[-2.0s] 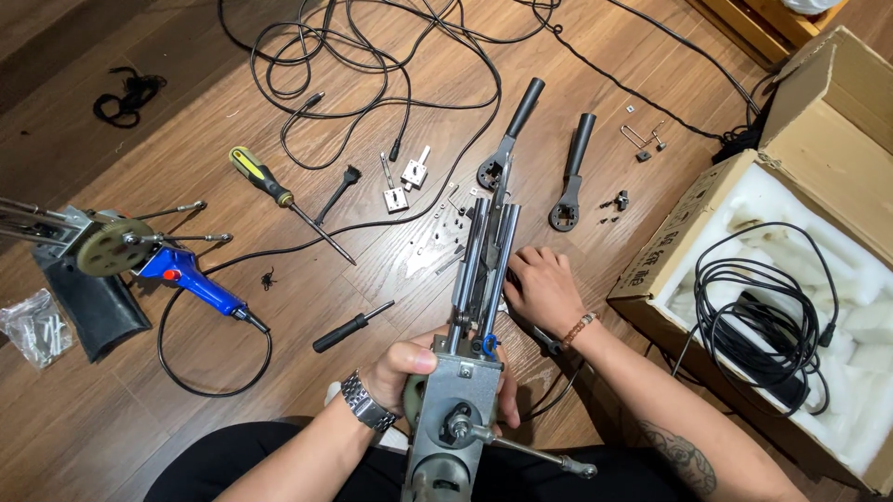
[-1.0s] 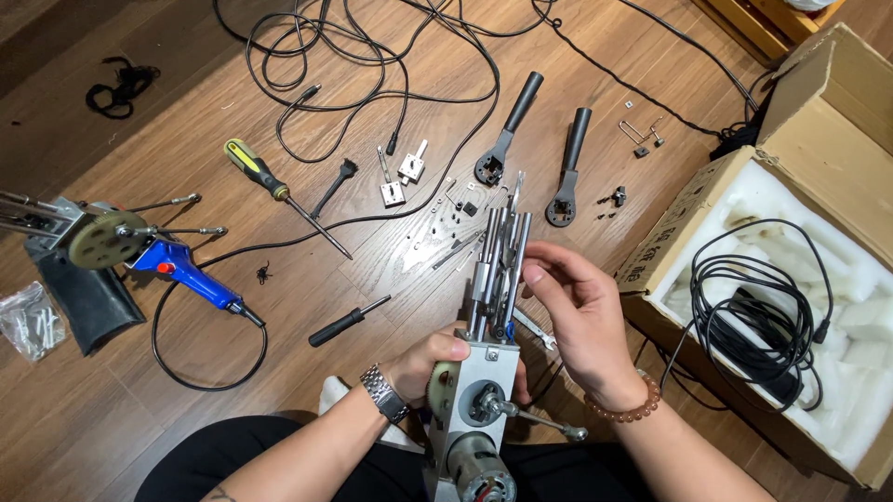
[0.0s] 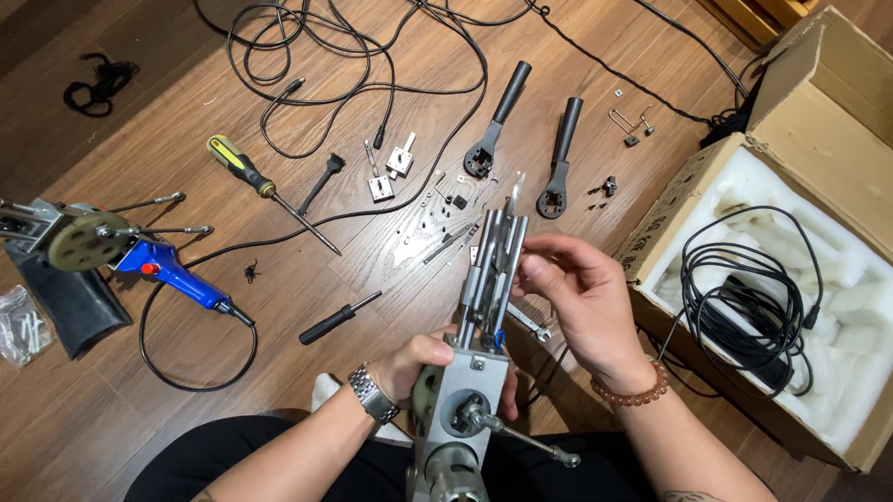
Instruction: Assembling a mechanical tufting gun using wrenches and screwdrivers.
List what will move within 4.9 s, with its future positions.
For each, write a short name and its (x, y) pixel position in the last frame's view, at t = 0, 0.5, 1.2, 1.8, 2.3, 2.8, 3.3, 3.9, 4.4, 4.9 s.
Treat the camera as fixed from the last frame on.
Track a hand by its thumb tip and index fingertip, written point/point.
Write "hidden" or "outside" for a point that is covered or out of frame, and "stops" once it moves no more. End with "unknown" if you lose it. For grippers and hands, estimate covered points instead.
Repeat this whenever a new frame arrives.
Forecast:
tufting gun with blue handle and silver motor: (472, 386) (467, 384) (478, 399) (483, 409) (476, 432) (478, 446) (481, 439) (472, 400) (443, 337) (478, 404)
left hand: (453, 359)/(506, 388) (442, 358)/(504, 366) (466, 374)/(515, 393) (476, 390)/(516, 400) (461, 403)/(511, 411) (456, 417)/(501, 415) (462, 409)/(522, 421) (454, 370)/(504, 380) (409, 325)/(477, 322) (458, 391)/(515, 378)
right hand: (527, 267)/(522, 245) (519, 299)/(510, 285) (534, 282)/(526, 272) (540, 291)/(530, 289) (606, 249)/(581, 223) (616, 272)/(596, 268) (606, 255)/(592, 254) (615, 212)/(593, 243) (606, 379)/(596, 407) (596, 375)/(548, 323)

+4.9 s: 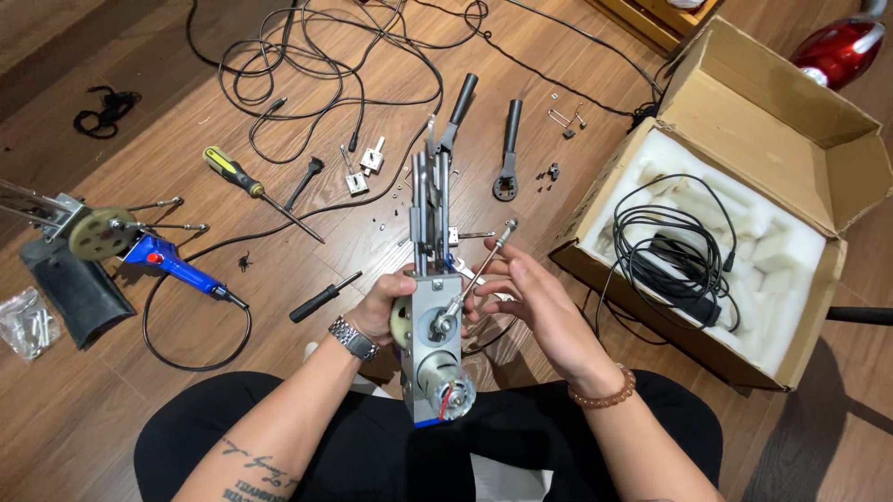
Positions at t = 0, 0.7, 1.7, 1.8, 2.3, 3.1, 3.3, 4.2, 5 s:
tufting gun with blue handle and silver motor: (437, 304) (519, 292) (600, 270) (598, 262) (584, 269) (589, 267) (584, 263) (562, 255) (568, 267)
square metal block with eyelet rod: (452, 237) (452, 237) hidden hidden hidden (506, 224) (525, 213) hidden hidden
left hand: (419, 289)/(466, 287) (522, 297)/(529, 280) (502, 226)/(506, 213) (506, 230)/(511, 215) (523, 201)/(522, 193) (510, 238)/(507, 220) (529, 225)/(520, 200) (525, 220)/(534, 207) (545, 199)/(553, 192)
right hand: (518, 262)/(491, 247) (520, 412)/(500, 327) (545, 331)/(567, 286) (541, 325)/(559, 286) (537, 331)/(536, 309) (542, 318)/(557, 284) (535, 314)/(551, 282) (518, 303)/(537, 273) (526, 326)/(528, 310)

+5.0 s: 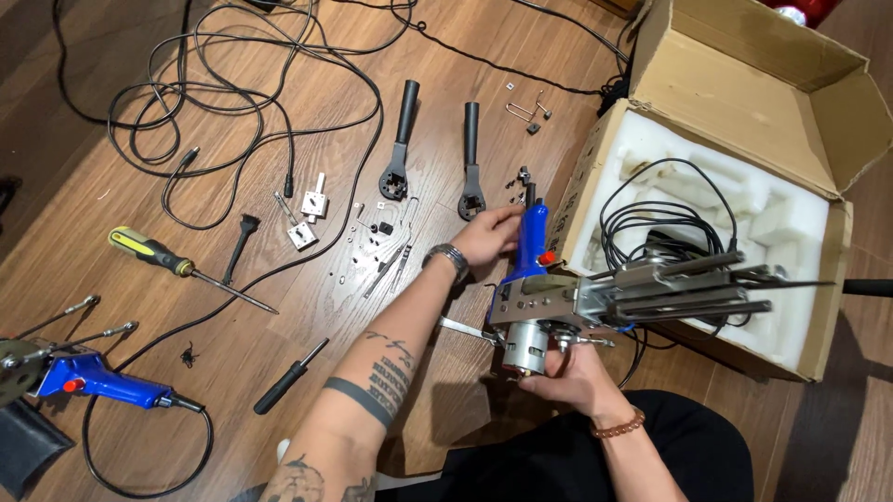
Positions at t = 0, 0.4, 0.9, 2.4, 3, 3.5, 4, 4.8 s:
tufting gun with blue handle and silver motor: (558, 303) (543, 287) (558, 273) (519, 265) stops
left hand: (518, 223)/(525, 209) (548, 173)/(540, 190) (506, 279)/(504, 269) (491, 264)/(515, 239) (486, 267)/(493, 238) (459, 304)/(456, 276) (323, 285)/(360, 335) (327, 262)/(320, 259)
right hand: (522, 383)/(522, 359) (512, 357)/(516, 319) (518, 348)/(533, 295) (496, 325)/(514, 285) (486, 324)/(519, 269) (491, 337)/(517, 308) (486, 338)/(494, 371) (388, 331)/(382, 325)

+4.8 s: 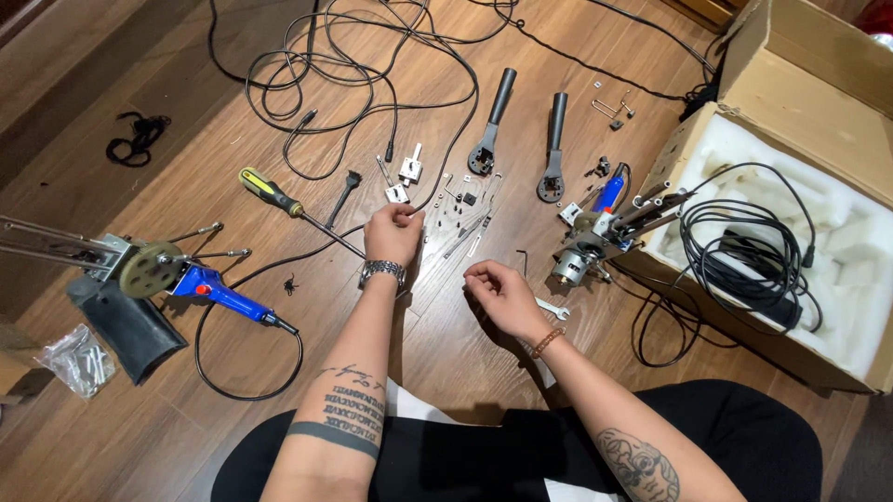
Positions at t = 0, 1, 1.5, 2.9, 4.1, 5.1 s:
square metal block with thick stem: (410, 169) (410, 169) (410, 169) (410, 169) (415, 165) (388, 242)
left hand: (422, 215)/(413, 213) (409, 206)/(389, 189) (407, 206)/(388, 192) (403, 196)/(385, 175) (420, 178)/(407, 158) (381, 241)/(384, 224)
right hand: (470, 282)/(465, 277) (477, 292)/(474, 290) (476, 293)/(472, 291) (473, 293)/(468, 292) (473, 291)/(470, 289) (473, 310)/(470, 307)

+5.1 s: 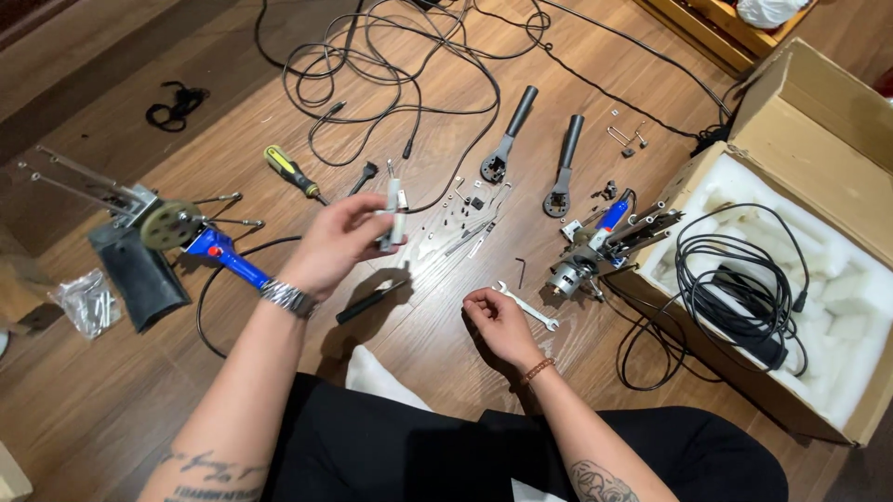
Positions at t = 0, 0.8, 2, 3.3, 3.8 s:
square metal block with thick stem: (395, 223) (310, 241) (393, 255) (405, 264) (413, 267)
left hand: (389, 220)/(394, 205) (311, 231)/(311, 224) (394, 243)/(395, 237) (409, 253)/(410, 249) (409, 267)/(419, 254)
right hand: (467, 305)/(465, 303) (459, 319)/(457, 318) stops

